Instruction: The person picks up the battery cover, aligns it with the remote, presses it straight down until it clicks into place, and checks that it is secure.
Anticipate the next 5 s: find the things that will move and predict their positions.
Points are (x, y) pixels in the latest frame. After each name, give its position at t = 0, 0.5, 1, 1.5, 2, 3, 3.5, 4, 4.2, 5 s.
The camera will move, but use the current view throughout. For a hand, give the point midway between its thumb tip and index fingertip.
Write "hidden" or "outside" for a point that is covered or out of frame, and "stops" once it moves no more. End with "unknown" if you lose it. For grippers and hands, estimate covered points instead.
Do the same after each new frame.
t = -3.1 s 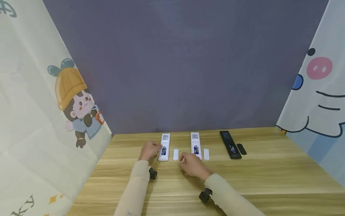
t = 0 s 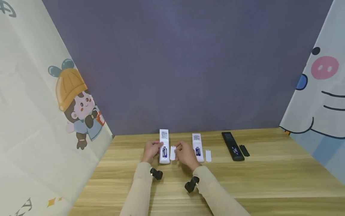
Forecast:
white remote control: (164, 146) (165, 145) (165, 144) (166, 144) (169, 142) (170, 142) (168, 146) stops
left hand: (163, 144) (163, 142) (164, 141) (165, 142) (168, 140) (169, 139) (167, 143) stops

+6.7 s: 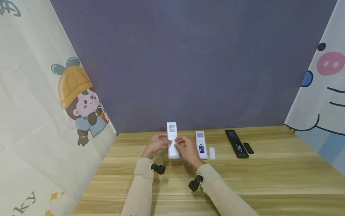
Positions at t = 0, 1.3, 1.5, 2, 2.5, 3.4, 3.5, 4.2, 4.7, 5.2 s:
left hand: (172, 140) (171, 141) (170, 141) (171, 143) (171, 145) (170, 147) stops
right hand: (176, 144) (175, 146) (175, 147) (176, 148) (174, 150) stops

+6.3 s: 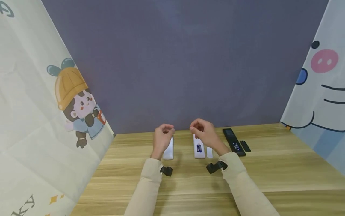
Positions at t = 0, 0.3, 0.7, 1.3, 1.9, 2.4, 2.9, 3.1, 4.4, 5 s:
white remote control: (198, 145) (198, 145) (198, 145) (199, 142) (199, 138) (199, 138) (200, 138) (200, 137) (198, 136) (198, 135)
white battery cover: (210, 152) (210, 152) (210, 152) (210, 152) (210, 145) (210, 145) (210, 145) (210, 145) (210, 142) (210, 137)
left hand: (176, 129) (180, 131) (187, 136) (198, 139) (201, 137) (202, 137) (202, 137) (201, 136) (198, 135) (199, 133)
right hand: (192, 129) (201, 129) (206, 131) (210, 139) (213, 142) (213, 143) (213, 143) (213, 143) (213, 140) (213, 134)

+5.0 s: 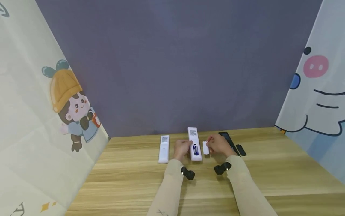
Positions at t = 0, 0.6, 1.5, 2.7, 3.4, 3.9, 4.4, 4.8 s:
white battery cover: (206, 148) (204, 143) (203, 140) (197, 143) (196, 145) stops
right hand: (209, 145) (208, 139) (207, 136) (201, 138) (200, 140) stops

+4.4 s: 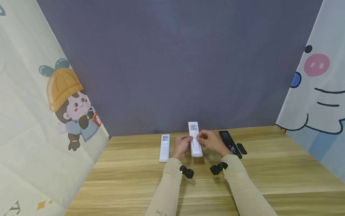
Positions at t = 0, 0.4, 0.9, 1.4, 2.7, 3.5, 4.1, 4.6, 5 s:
white battery cover: (196, 145) (196, 145) (197, 145) (198, 145) (198, 146) (197, 147) (197, 148) (198, 151) (198, 152)
left hand: (194, 137) (195, 137) (195, 137) (196, 138) (196, 140) (197, 141) (196, 142) (196, 144) (196, 147)
right hand: (199, 140) (200, 140) (201, 140) (201, 140) (201, 141) (201, 142) (201, 143) (201, 145) (201, 148)

